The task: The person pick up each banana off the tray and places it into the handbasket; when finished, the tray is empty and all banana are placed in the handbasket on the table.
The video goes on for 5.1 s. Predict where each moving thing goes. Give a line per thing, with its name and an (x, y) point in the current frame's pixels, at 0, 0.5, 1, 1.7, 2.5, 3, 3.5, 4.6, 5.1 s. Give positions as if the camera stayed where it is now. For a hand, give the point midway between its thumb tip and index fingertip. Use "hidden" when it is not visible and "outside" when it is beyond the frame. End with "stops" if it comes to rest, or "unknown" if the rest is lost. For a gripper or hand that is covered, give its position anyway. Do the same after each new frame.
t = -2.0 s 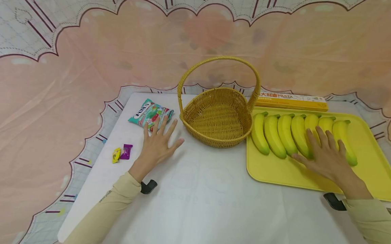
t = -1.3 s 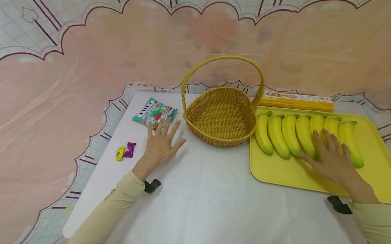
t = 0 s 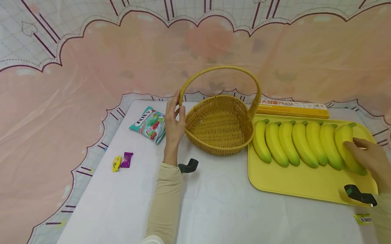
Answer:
yellow banana: (348, 148) (328, 141) (294, 135) (245, 124) (213, 132) (205, 140) stops
right hand: (349, 140) (326, 132) (293, 131) (240, 121) (204, 127) (198, 137) (202, 126) (311, 126) (330, 140)

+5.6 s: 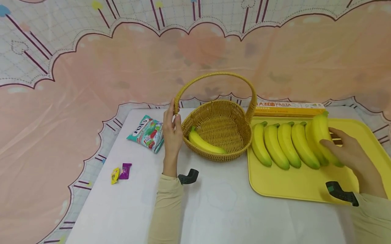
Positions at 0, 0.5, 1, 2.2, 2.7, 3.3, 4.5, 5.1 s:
yellow banana: (323, 139) (297, 135) (267, 134) (218, 131) (212, 139) (215, 140) stops
right hand: (320, 133) (295, 130) (265, 134) (213, 127) (206, 136) (216, 130) (311, 130) (313, 134)

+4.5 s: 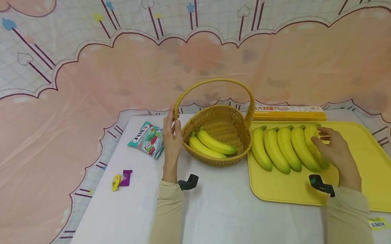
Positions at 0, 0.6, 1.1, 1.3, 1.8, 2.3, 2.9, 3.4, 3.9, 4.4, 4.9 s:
yellow banana: (314, 146) (314, 146) (312, 133) (305, 128) (289, 126) (262, 132) (235, 128) (225, 134) (222, 137) stops
right hand: (309, 132) (311, 137) (310, 127) (306, 125) (290, 129) (267, 137) (233, 129) (218, 129) (214, 134) (215, 131) (240, 125)

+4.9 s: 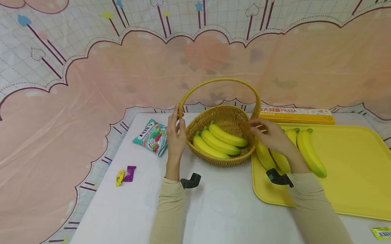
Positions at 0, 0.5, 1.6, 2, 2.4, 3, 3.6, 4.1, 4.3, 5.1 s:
yellow banana: (309, 152) (309, 152) (304, 151) (292, 147) (270, 145) (243, 136) (216, 143) (209, 148) stops
right hand: (245, 126) (290, 133) (300, 142) (290, 143) (271, 144) (239, 134) (210, 141) (201, 146) (201, 145) (251, 133)

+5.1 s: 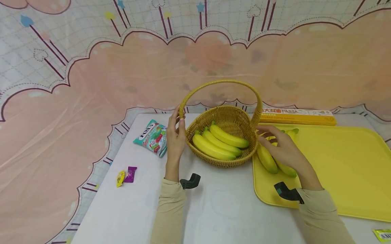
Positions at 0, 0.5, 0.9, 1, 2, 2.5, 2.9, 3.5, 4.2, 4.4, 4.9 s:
yellow banana: (293, 147) (293, 147) (291, 151) (291, 150) (278, 156) (255, 147) (234, 139) (219, 140) (215, 140) (219, 140) (214, 140)
right hand: (252, 133) (284, 146) (285, 148) (286, 146) (276, 150) (254, 143) (233, 136) (216, 139) (215, 137) (219, 137) (213, 139)

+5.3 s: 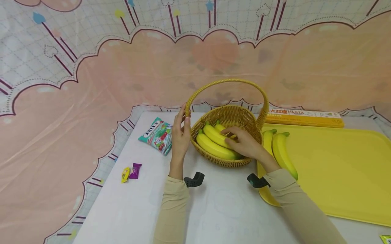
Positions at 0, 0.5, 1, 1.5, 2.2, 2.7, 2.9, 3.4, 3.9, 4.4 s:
yellow banana: (282, 155) (282, 155) (282, 155) (282, 156) (281, 153) (278, 150) (270, 148) (249, 132) (233, 126) (226, 130)
right hand: (219, 136) (239, 133) (272, 143) (277, 145) (278, 145) (278, 146) (271, 144) (251, 129) (233, 123) (224, 128)

